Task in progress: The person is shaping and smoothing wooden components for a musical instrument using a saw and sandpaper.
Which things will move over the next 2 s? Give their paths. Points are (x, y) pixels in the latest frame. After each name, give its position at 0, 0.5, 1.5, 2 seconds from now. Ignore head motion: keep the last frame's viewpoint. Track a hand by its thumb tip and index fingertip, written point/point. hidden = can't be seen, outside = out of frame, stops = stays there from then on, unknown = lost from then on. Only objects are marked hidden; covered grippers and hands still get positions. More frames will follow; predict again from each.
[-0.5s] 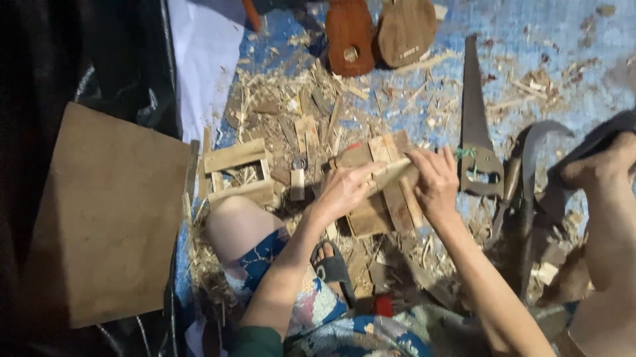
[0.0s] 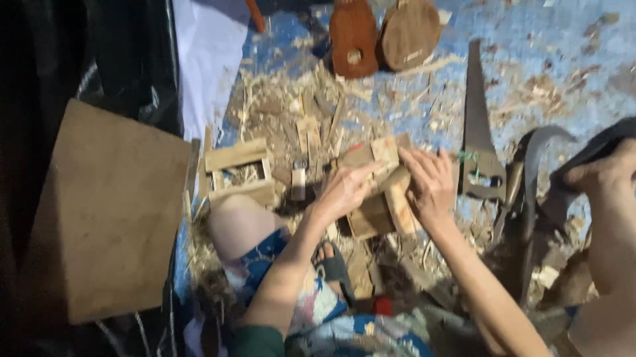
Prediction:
right hand: (415, 167)/(403, 148) (416, 165)/(406, 152) (405, 164)/(394, 157) (394, 168)/(394, 153)

